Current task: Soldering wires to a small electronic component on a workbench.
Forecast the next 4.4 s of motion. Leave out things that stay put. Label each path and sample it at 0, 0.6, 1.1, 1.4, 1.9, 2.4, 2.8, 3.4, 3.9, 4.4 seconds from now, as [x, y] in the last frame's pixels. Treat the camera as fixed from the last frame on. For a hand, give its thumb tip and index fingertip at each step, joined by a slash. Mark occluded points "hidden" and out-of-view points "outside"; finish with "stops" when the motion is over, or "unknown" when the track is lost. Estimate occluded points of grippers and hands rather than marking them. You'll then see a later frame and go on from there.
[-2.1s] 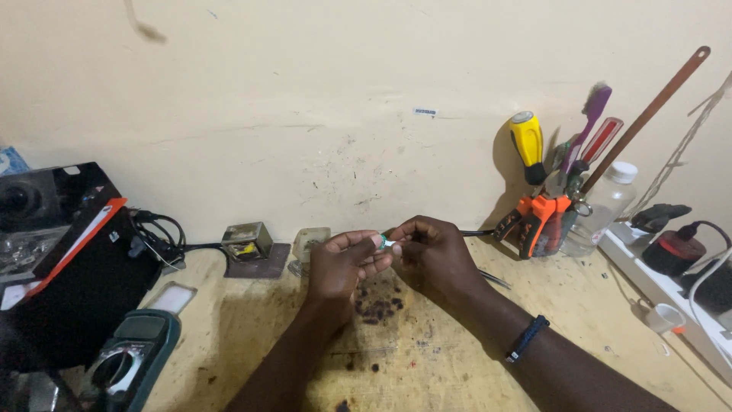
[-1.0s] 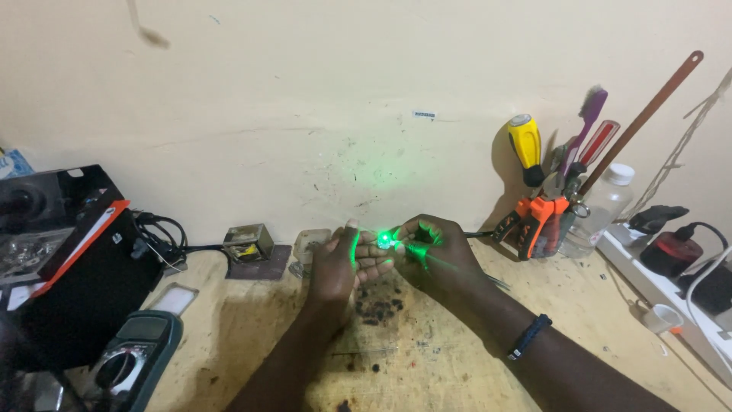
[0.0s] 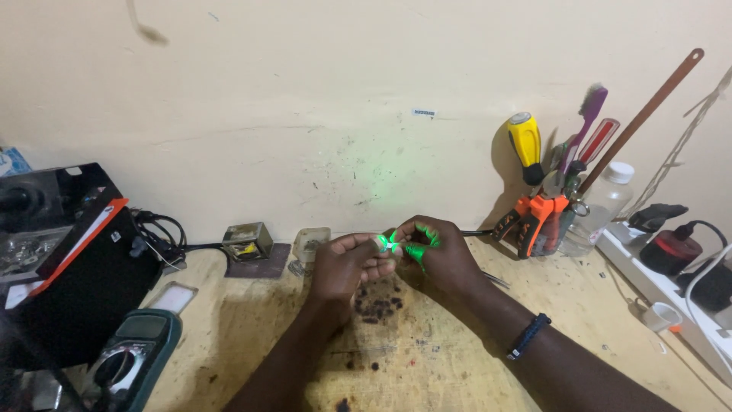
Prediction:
small round green circuit board: [383, 241] [383, 242] [371, 239] [377, 244] [375, 255] [377, 254] [373, 250] [369, 250] [373, 244] [384, 241]
white charging cable: [395, 246] [394, 246] [414, 229] [596, 275] [442, 231] [499, 265] [562, 303] stops
left hand: [382, 241]/[384, 239] [382, 241]/[384, 239] [366, 237]/[369, 236] [371, 242]/[374, 240] [377, 239]/[379, 251] [371, 239]/[377, 252] [365, 234]/[373, 249] [362, 230]/[371, 248] [363, 227]/[374, 232] [375, 236]/[379, 225]
right hand: [394, 255]/[387, 247] [397, 253]/[391, 245] [419, 235]/[416, 227] [472, 228]/[460, 224] [454, 230]/[441, 227] [432, 223]/[420, 224] [381, 261]/[374, 244] [377, 262]/[372, 246] [380, 249]/[376, 236] [380, 246]/[384, 234]

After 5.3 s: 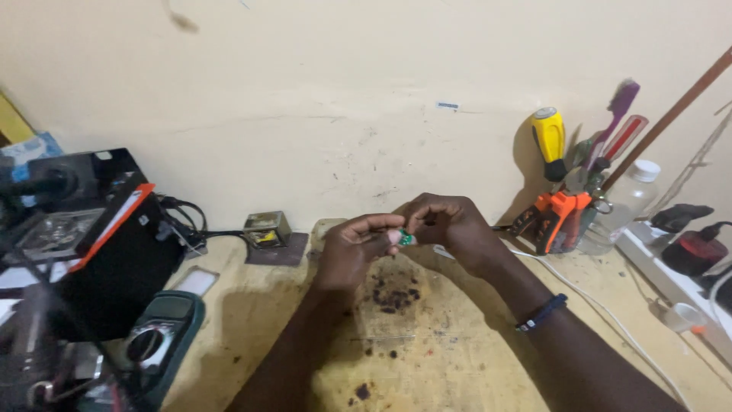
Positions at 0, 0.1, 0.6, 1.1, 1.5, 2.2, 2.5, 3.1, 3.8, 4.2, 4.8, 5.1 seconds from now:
small round green circuit board: [406, 238] [403, 230] [408, 244] [412, 258] [399, 265] [381, 266] stops
black soldering iron: [32, 187] [32, 187] [44, 192] [206, 42] [492, 183] [453, 204] [457, 212] [451, 218] [454, 222] [448, 231] [443, 235] [440, 236]
small coil of solder wire: hidden hidden hidden hidden hidden [307, 254] [311, 259] [329, 261] [354, 263] stops
left hand: [398, 234]/[399, 216] [394, 235]/[398, 218] [377, 243]/[368, 247] [393, 260]/[410, 251] [384, 258]/[403, 255] [321, 249]/[319, 246] [317, 246]/[317, 260] [337, 254]/[329, 259] [368, 262]/[362, 265] stops
right hand: [406, 235]/[410, 223] [407, 224]/[406, 212] [44, 203]/outside outside/[188, 2] [495, 142]/[503, 153] [453, 191]/[446, 199] [437, 209]/[448, 207] [430, 218]/[442, 213] [432, 222]/[444, 220] [418, 234]/[430, 230] [409, 242]/[420, 239] [408, 244]/[418, 241]

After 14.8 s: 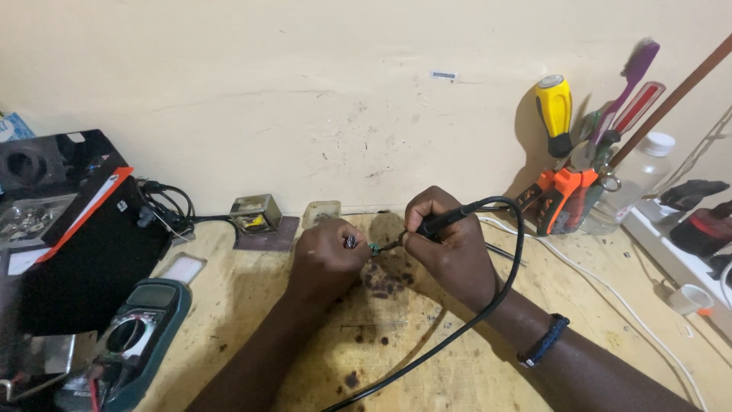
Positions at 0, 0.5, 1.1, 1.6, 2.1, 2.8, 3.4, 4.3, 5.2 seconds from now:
small round green circuit board: [375, 248] [375, 248] [375, 248] [375, 248] [375, 248] [375, 248] [375, 248] [375, 248] [228, 195]
black soldering iron: [433, 224] [436, 223] [434, 223] [433, 224] [433, 225] [433, 224] [443, 190] [449, 199] [353, 178]
small coil of solder wire: [350, 241] [349, 242] [348, 242] [349, 242] [350, 242] [350, 241] [337, 236] [336, 236] [338, 267]
left hand: [361, 239]/[358, 243] [364, 238]/[360, 243] [365, 235]/[361, 240] [366, 239]/[362, 244] [367, 241]/[364, 243] [368, 238]/[363, 242] [359, 236]/[355, 237] [356, 235]/[347, 236] [236, 199]/[228, 194]
right hand: [406, 237]/[409, 233] [408, 234]/[411, 228] [407, 234]/[408, 229] [405, 236]/[408, 230] [405, 235]/[408, 231] [404, 236]/[407, 231] [432, 190]/[438, 178] [419, 205]/[431, 195] [317, 183]/[330, 182]

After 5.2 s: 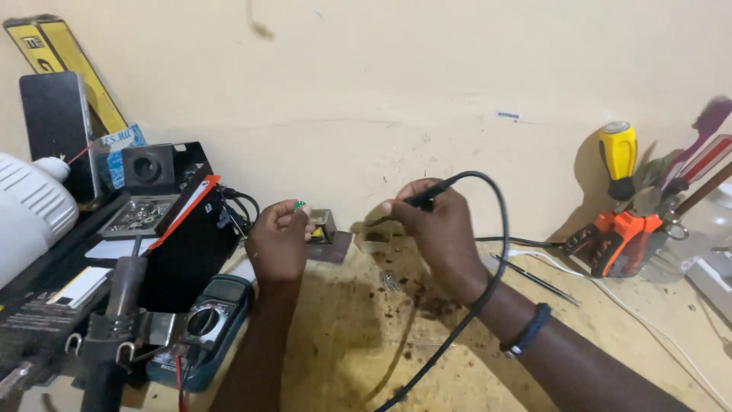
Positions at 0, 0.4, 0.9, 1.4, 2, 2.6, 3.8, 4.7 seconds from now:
small round green circuit board: [300, 206] [287, 206] [299, 206] [324, 212] [406, 234] [418, 244] stops
black soldering iron: [417, 200] [372, 205] [419, 191] [405, 208] [501, 212] [505, 225] [501, 229] [499, 230]
left hand: [307, 210]/[299, 205] [292, 209]/[283, 204] [303, 211]/[293, 203] [329, 216]/[317, 203] [405, 243]/[402, 229] [417, 250]/[414, 240] stops
right hand: [385, 203]/[396, 202] [347, 212]/[358, 207] [398, 194]/[404, 191] [384, 208]/[389, 203] [503, 204]/[515, 197] [479, 219]/[499, 216] [473, 226]/[486, 225] [468, 226]/[483, 227]

